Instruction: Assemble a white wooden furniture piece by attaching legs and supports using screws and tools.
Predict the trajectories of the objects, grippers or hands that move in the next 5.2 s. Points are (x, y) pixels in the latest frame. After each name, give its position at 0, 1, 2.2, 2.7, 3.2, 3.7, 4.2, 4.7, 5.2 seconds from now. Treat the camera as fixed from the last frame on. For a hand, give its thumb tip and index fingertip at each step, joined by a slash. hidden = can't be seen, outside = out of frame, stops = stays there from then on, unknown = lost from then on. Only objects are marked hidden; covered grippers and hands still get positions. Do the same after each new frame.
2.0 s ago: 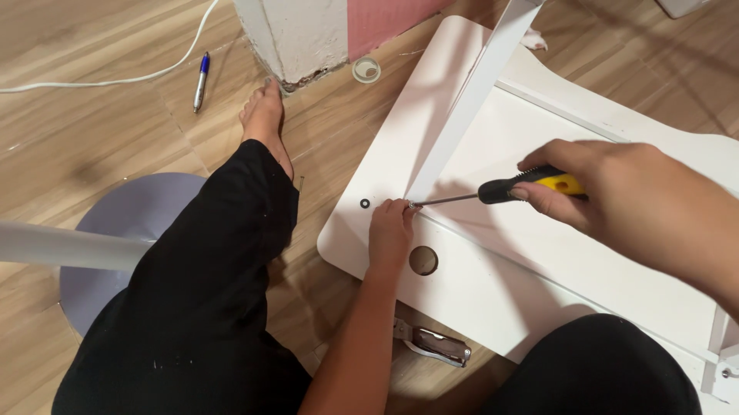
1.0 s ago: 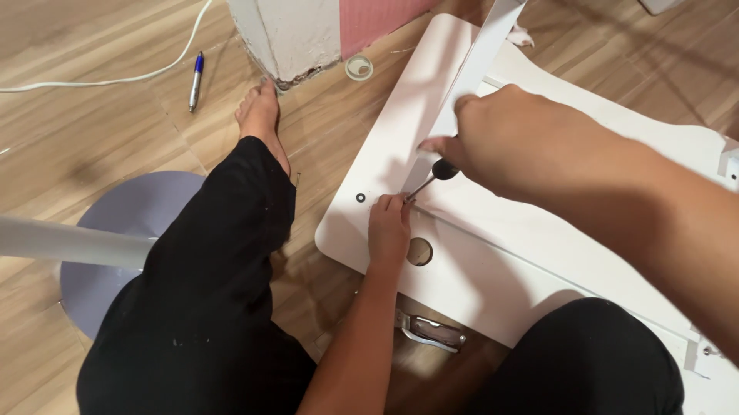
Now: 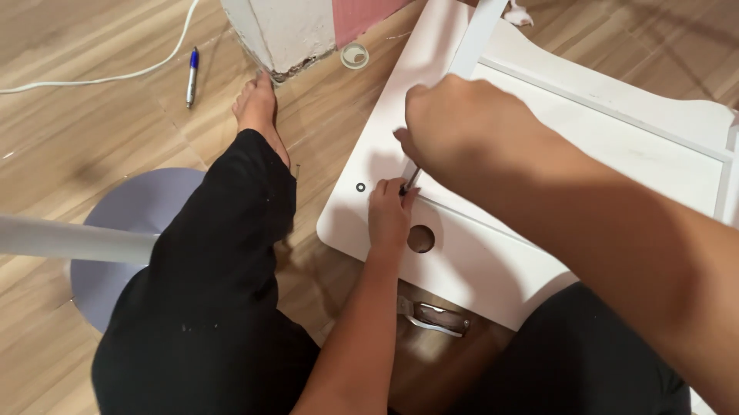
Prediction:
black and yellow screwdriver: (417, 171) (427, 158) (414, 366) stops
white wooden tabletop: (548, 184) (548, 184) (548, 184) (476, 129) (514, 139) (518, 140) (506, 122) stops
silver screw with black sleeve: (403, 190) (395, 193) (409, 172) stops
left hand: (415, 191)/(405, 182) (405, 200)/(394, 187) (340, 204)/(324, 203) (233, 60)/(241, 61) (263, 59)/(268, 69) (261, 65)/(267, 76) (264, 71)/(271, 76) (272, 72)/(271, 84) (269, 71)/(270, 83)
right hand: (407, 142)/(431, 125) (435, 165)/(448, 135) (347, 278)/(348, 230) (332, 230)/(317, 201) (322, 212)/(324, 198) (317, 212)/(320, 203) (307, 204)/(327, 210) stops

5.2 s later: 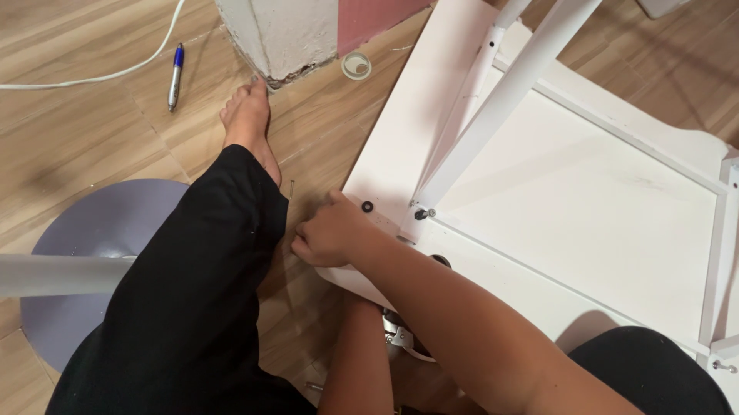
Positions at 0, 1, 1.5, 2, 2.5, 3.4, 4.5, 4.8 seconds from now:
white wooden tabletop: (552, 190) (545, 188) (549, 194) (545, 194) (544, 207) (554, 227) stops
white metal leg frame: (570, 182) (570, 182) (570, 182) (570, 182) (570, 182) (570, 182) (574, 219) (581, 213)
left hand: (259, 76)/(256, 88) (257, 80)/(254, 89) (254, 75)/(249, 86) (230, 76)/(230, 75) (243, 69)/(246, 69) (419, 227)/(411, 219) (413, 248)/(394, 228) (423, 239)/(402, 215)
right hand: (298, 242)/(320, 250) (293, 244)/(315, 248) (294, 248)/(316, 252) (297, 242)/(320, 247) (313, 246)/(302, 230) (452, 302)/(448, 292) (485, 263)/(487, 253) (456, 313)/(461, 293)

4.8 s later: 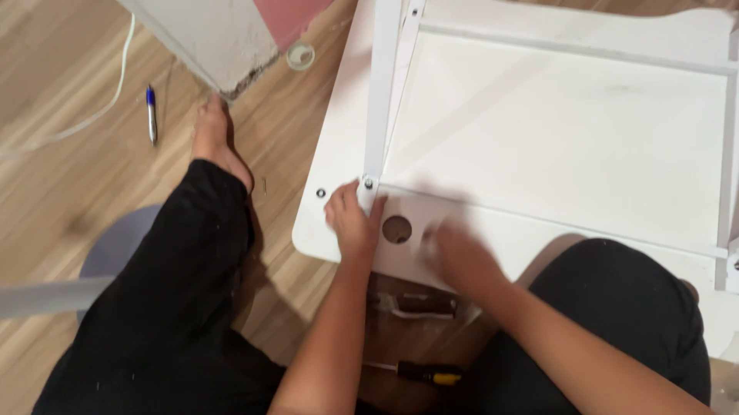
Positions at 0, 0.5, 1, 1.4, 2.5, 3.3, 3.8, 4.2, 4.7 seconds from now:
black and yellow screwdriver: (411, 370) (407, 360) (495, 196) (424, 167) (333, 158) (340, 155) (357, 147) stops
silver screw with black sleeve: (368, 183) (367, 186) (369, 188) (342, 195) (328, 198) (334, 201) (335, 198) (328, 188) (338, 185)
left hand: (383, 199)/(356, 182) (375, 187)/(361, 184) (383, 186)/(366, 182) (374, 187)/(358, 174) (368, 186)/(358, 189) (372, 190)/(360, 183) (376, 189)/(365, 190) (370, 188)/(365, 194) (369, 183)/(365, 194)
right hand: (424, 260)/(428, 241) (427, 382)/(420, 341) (535, 222)/(523, 186) (462, 184)/(448, 148) (316, 168)/(347, 134) (365, 143)/(325, 122) (353, 153)/(337, 118) (355, 149)/(336, 116) (351, 159)/(370, 123)

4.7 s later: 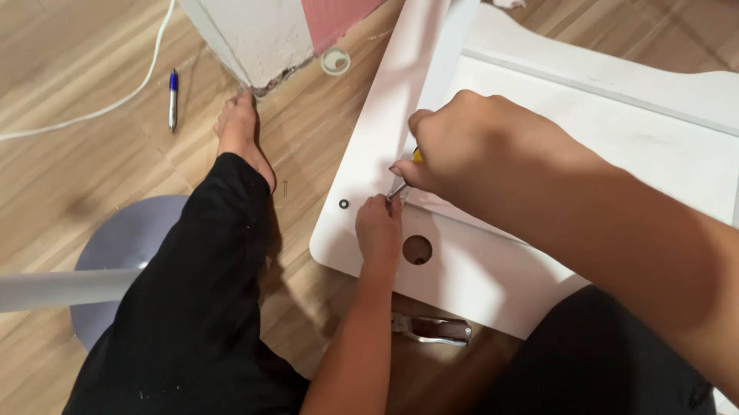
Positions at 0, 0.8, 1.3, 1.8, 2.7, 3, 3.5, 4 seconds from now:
black and yellow screwdriver: (415, 161) (466, 174) (495, 181) (463, 379) (452, 381) stops
white metal leg frame: (566, 156) (566, 156) (566, 156) (566, 156) (554, 169) (554, 159) (565, 152) (542, 156)
left hand: (397, 198)/(391, 209) (388, 204)/(389, 195) (409, 213)/(383, 195) (402, 224)/(383, 212) (396, 223)/(372, 218) (379, 210)/(372, 204) (377, 205)/(378, 204) (379, 211)/(377, 213)
right hand: (417, 178)/(436, 145) (408, 192)/(395, 173) (510, 180)/(541, 165) (490, 387)/(477, 361) (467, 237)/(471, 223) (476, 223)/(481, 215) (485, 222)/(487, 217) (475, 225)/(479, 215)

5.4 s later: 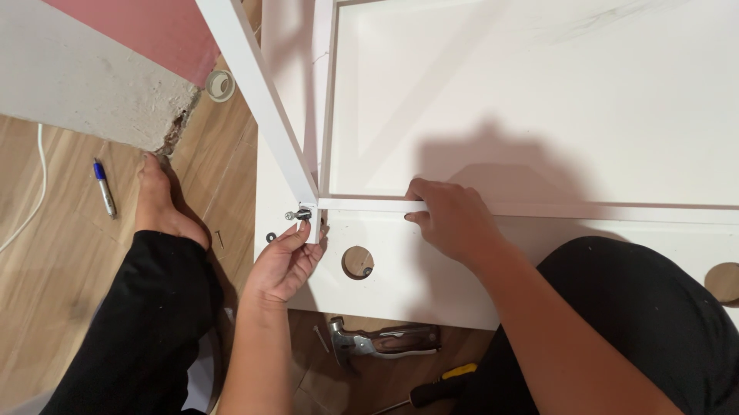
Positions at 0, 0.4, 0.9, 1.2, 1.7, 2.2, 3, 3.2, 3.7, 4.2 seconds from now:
white metal leg frame: (529, 90) (523, 89) (520, 94) (510, 99) (516, 95) (542, 99) (553, 88) (564, 82) (561, 80) (567, 86)
silver screw with black sleeve: (298, 214) (298, 214) (298, 214) (297, 220) (321, 219) stops
left hand: (305, 225)/(314, 224) (308, 224)/(316, 223) (316, 223)/(310, 219) (313, 226)/(298, 214) (328, 229)/(305, 226) (334, 234)/(310, 226) (357, 224)/(328, 226) (349, 222)/(324, 222) (351, 220)/(331, 226) (358, 220)/(335, 209)
right hand: (408, 217)/(415, 203) (410, 216)/(416, 204) (409, 218)/(416, 207) (413, 223)/(415, 206) (409, 217)/(412, 203) (414, 218)/(416, 206) outside outside outside outside

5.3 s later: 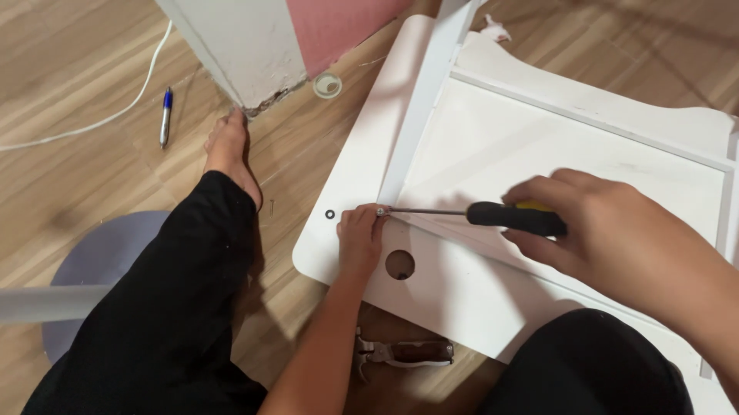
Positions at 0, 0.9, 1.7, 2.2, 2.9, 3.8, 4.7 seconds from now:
black and yellow screwdriver: (487, 214) (390, 190) (368, 195) (377, 203) hidden hidden (496, 179)
silver screw with black sleeve: (380, 211) (370, 213) (374, 213) (378, 215) hidden (386, 225) (385, 219)
right hand: (508, 242)/(516, 207) (418, 191)/(394, 179) (382, 205)/(370, 152) (384, 191)/(388, 155) (375, 198)/(362, 183) (405, 213)/(410, 195) (502, 205)/(562, 197)

